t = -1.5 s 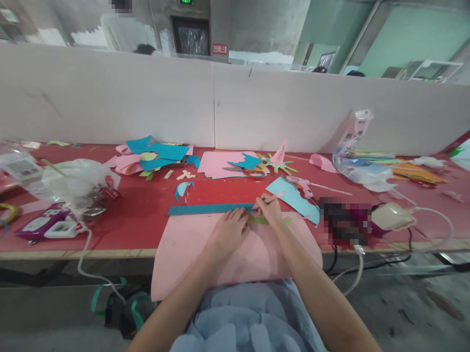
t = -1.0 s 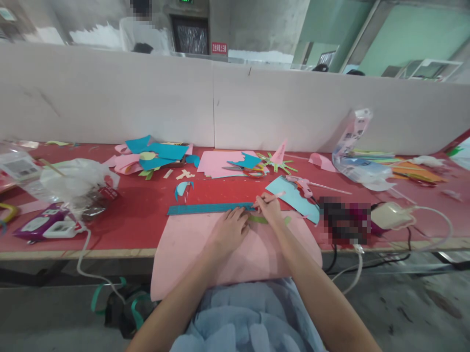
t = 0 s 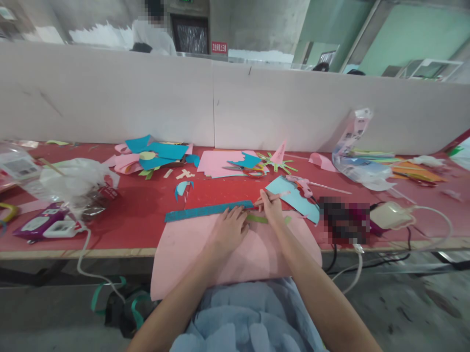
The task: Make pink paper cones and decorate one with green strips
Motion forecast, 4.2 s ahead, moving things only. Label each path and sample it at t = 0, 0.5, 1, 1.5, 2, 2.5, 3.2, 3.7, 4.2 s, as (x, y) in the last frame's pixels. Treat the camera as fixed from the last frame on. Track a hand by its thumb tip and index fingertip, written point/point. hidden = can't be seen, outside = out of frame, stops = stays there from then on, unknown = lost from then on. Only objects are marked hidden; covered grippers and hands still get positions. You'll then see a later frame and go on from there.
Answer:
right hand: (261, 192)/(259, 201) (257, 195)/(258, 204) (258, 197)/(259, 204) (259, 197)/(259, 204) (261, 196)/(260, 204) (262, 197)/(260, 204) (263, 198)/(260, 204) (266, 190)/(265, 191) (277, 192)/(286, 182)

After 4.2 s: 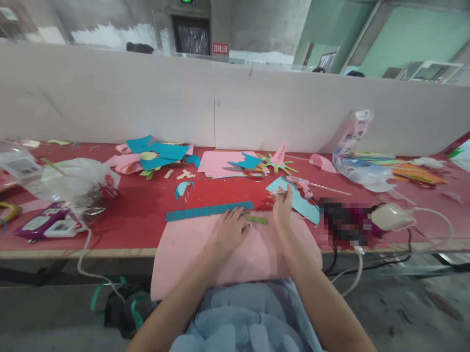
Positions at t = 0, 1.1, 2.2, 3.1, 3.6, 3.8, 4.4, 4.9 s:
long blue paper strip: (210, 210) (214, 208) (238, 199) (237, 180) (240, 166) (231, 163) (225, 178) (229, 179)
left hand: (248, 225)/(250, 215) (247, 222)/(248, 205) (229, 208)/(220, 194) (210, 172)/(214, 165) unknown
right hand: (277, 193)/(287, 183) (275, 192)/(271, 187) (276, 192)/(271, 201) (276, 190)/(281, 185) (263, 187)/(266, 181) (252, 183)/(255, 183) (242, 193)/(238, 187) (243, 190)/(240, 188)

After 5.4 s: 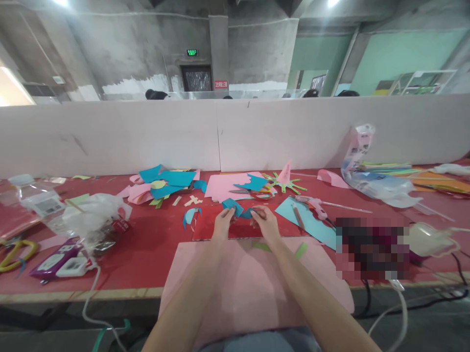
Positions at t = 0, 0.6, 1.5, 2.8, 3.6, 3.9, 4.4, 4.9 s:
long blue paper strip: (234, 207) (243, 211) (241, 211) (242, 211) (241, 211) (233, 205) (245, 204) (247, 208)
left hand: (236, 208)/(234, 215) (245, 213)/(243, 219) (242, 212)/(240, 214) (244, 213)/(237, 220) (243, 213)/(241, 217) (234, 208)/(232, 211) (244, 215)/(243, 214) (232, 206)/(231, 202)
right hand: (253, 212)/(253, 208) (252, 212)/(254, 206) (247, 217)/(250, 221) (250, 215)/(250, 210) (250, 214)/(251, 215) (250, 213)/(248, 219) (252, 214)/(254, 218) (252, 212)/(254, 217)

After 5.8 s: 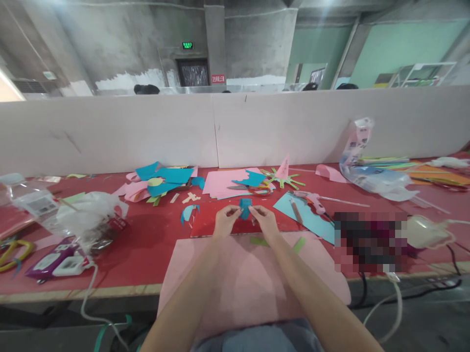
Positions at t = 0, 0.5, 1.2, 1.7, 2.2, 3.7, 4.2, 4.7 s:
long blue paper strip: (245, 207) (247, 208) (244, 201) (241, 211) (239, 215) (242, 218) (234, 213) (228, 211)
pink paper cone with green strips: (283, 170) (283, 170) (283, 170) (283, 170) (283, 170) (280, 168) (266, 182) (260, 198)
left hand: (242, 210)/(242, 211) (244, 214)/(244, 213) (244, 211)/(243, 209) (226, 202)/(225, 194) unknown
right hand: (251, 208)/(249, 211) (256, 206)/(255, 210) (252, 207)/(250, 208) (256, 207)/(255, 212) (247, 210)/(246, 215) (280, 180)/(278, 183) (260, 194)/(256, 192) (256, 214)/(256, 214)

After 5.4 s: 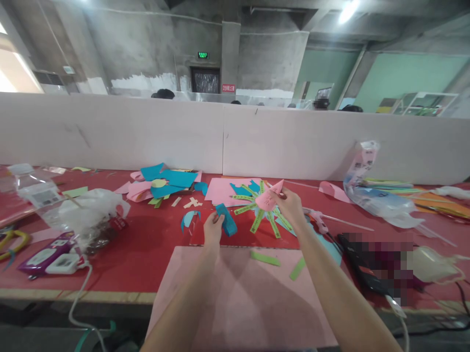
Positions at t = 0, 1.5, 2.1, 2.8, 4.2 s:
long blue paper strip: (226, 220) (217, 215) (225, 215) (237, 223) (257, 225)
pink paper cone with green strips: (269, 198) (248, 223) (248, 218) stops
left hand: (225, 214)/(222, 212) (214, 212)/(214, 211) (222, 210)/(219, 207) (238, 216)/(235, 210) (246, 226)/(251, 218)
right hand: (272, 191)/(273, 194) (249, 218)/(253, 215) (257, 215)/(257, 208) (247, 225)/(243, 230) (275, 215)/(274, 216)

